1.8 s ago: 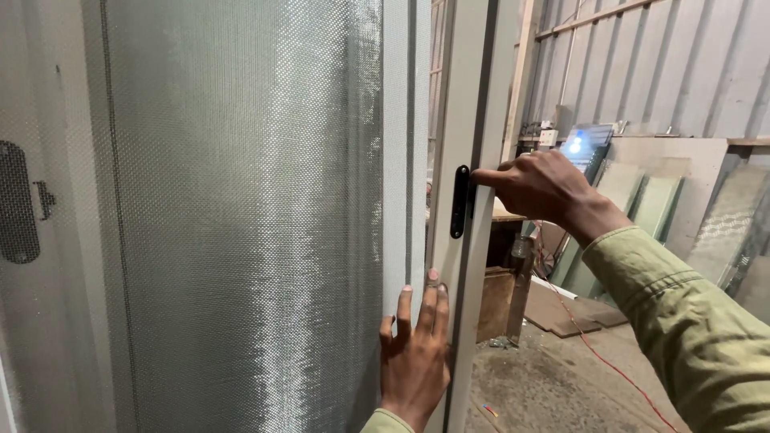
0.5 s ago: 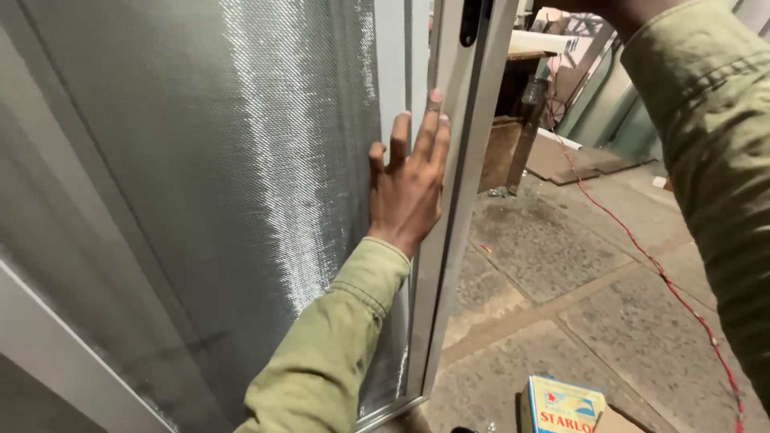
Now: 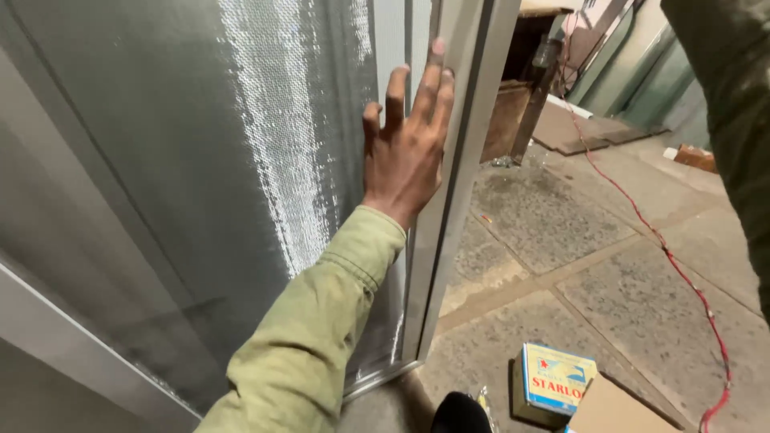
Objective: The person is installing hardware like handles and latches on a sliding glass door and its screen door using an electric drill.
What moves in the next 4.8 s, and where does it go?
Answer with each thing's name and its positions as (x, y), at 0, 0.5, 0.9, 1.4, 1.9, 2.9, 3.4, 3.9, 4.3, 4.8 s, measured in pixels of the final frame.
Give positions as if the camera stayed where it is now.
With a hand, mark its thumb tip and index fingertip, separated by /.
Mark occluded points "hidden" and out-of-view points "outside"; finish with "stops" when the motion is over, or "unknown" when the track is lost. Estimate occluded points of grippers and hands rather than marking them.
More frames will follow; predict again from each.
sliding mesh screen door: (247, 180) (254, 187) (257, 183) (265, 183) (227, 100) (217, 62) (220, 70) (218, 76) outside (205, 15)
left hand: (410, 137)/(444, 78) (419, 134)/(448, 75) (421, 131)/(451, 73) (421, 126)/(453, 68) (423, 139)/(454, 78) (430, 148)/(454, 90) (428, 144)/(453, 88) (422, 146)/(452, 87) (424, 155)/(455, 87) (427, 155)/(456, 90)

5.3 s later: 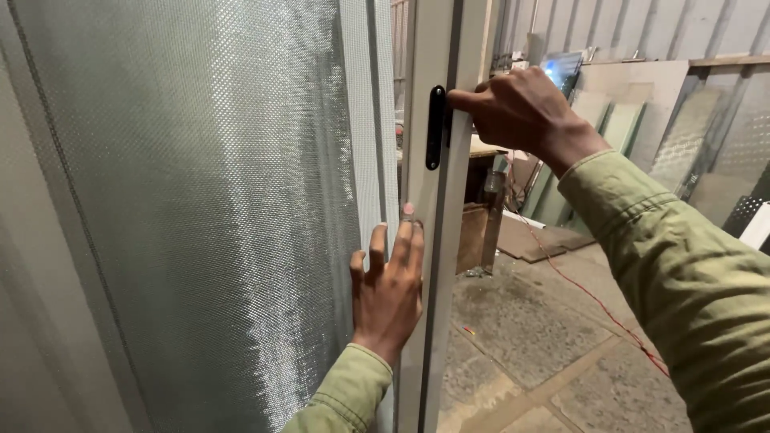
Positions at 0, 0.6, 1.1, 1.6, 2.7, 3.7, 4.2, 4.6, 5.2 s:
sliding mesh screen door: (223, 216) (222, 218) (221, 221) (220, 223) (144, 232) (74, 242) stops
black latch keeper: (449, 124) (450, 123) (450, 125) (451, 124) (450, 128) (463, 121) (463, 123) (458, 124) (461, 113)
left hand: (400, 274)/(416, 228) (396, 276)/(415, 229) (399, 276)/(415, 229) (400, 274)/(416, 228) (342, 245)/(327, 248) (439, 169)/(461, 140) (450, 148)/(480, 149) (454, 147)/(474, 151) (458, 153)/(482, 147)
right hand: (481, 93)/(457, 102) (483, 93)/(460, 102) (482, 95)/(459, 103) (474, 95)/(467, 106) (474, 97)/(459, 111) (461, 99)/(446, 104) (467, 102)/(452, 103) (474, 103)/(451, 107) (439, 119)/(456, 86)

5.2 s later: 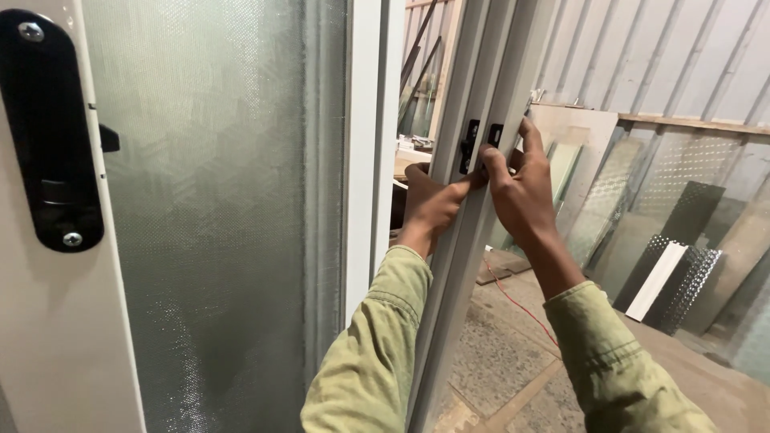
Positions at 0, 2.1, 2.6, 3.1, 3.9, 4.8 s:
red electric drill: hidden outside outside (363, 427) (445, 95) (450, 99)
black latch keeper: (493, 141) hidden hidden (554, 61) (546, 103) (542, 108)
left hand: (477, 178)/(498, 173) outside outside outside/(340, 347) (476, 89)/(409, 100) (490, 98)/(421, 110)

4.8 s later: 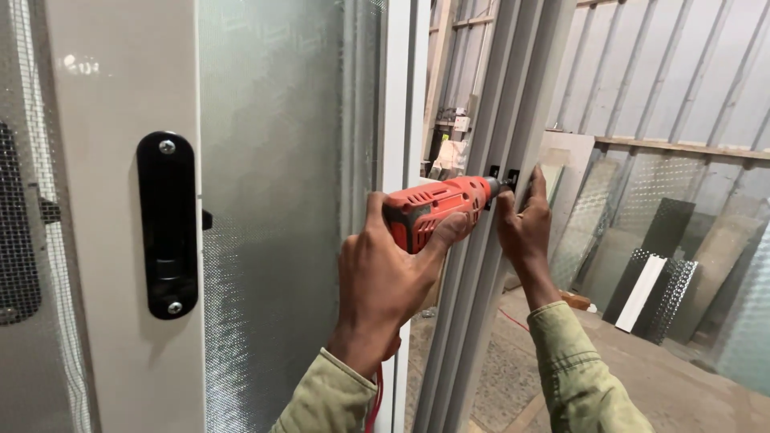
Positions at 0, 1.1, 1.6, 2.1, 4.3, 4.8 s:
left hand: (465, 217)/(409, 212) (455, 219)/(400, 217) (466, 212)/(408, 205) (463, 205)/(407, 194) unknown
right hand: (506, 189)/(534, 161) (506, 191)/(535, 164) (506, 192)/(533, 167) (508, 190)/(538, 167) (496, 205)/(528, 161) (499, 204)/(531, 160)

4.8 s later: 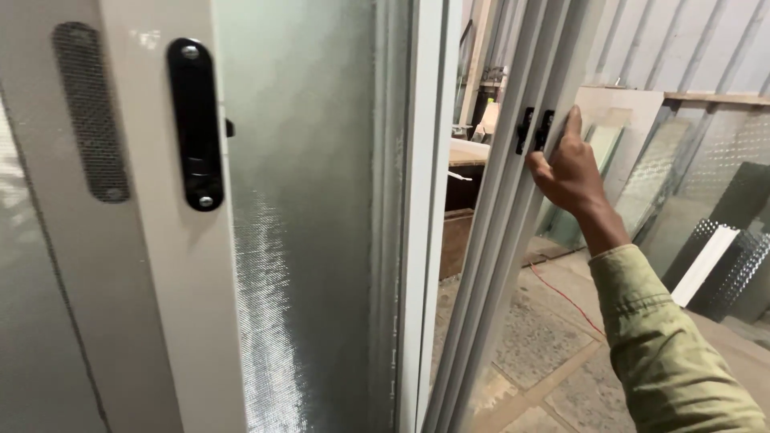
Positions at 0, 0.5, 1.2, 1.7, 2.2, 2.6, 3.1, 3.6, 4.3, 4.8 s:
sliding mesh screen door: (114, 229) (114, 229) (206, 162) (309, 138) (331, 149) (361, 133) (302, 265) outside stops
right hand: (536, 154)/(577, 106) (529, 164)/(571, 115) (533, 166)/(563, 138) (553, 162)/(553, 139) (541, 172)/(541, 147) (533, 161)/(546, 136) (473, 167)/(489, 152) (383, 376)/(381, 353) outside outside

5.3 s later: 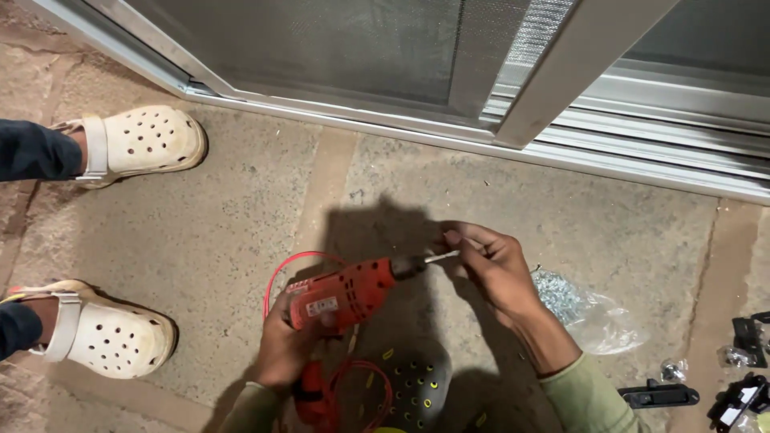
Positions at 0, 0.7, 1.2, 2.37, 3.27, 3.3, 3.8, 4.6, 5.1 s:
red electric drill: (339, 301) (354, 300) (378, 293) (376, 303) (396, 296) (400, 291) outside hidden hidden
small silver screw: (457, 253) (475, 249) hidden (519, 246) (557, 240) (572, 233) hidden hidden hidden
left hand: (327, 310)/(320, 285) (346, 306)/(331, 281) (365, 297)/(342, 260) (363, 292)/(346, 262) (375, 298)/(359, 253) (376, 297)/(361, 250) unknown
right hand: (453, 241)/(442, 232) (485, 251)/(473, 242) (433, 302)/(435, 305) (538, 259)/(524, 245) (575, 248)/(557, 237) (589, 239)/(567, 227) unknown

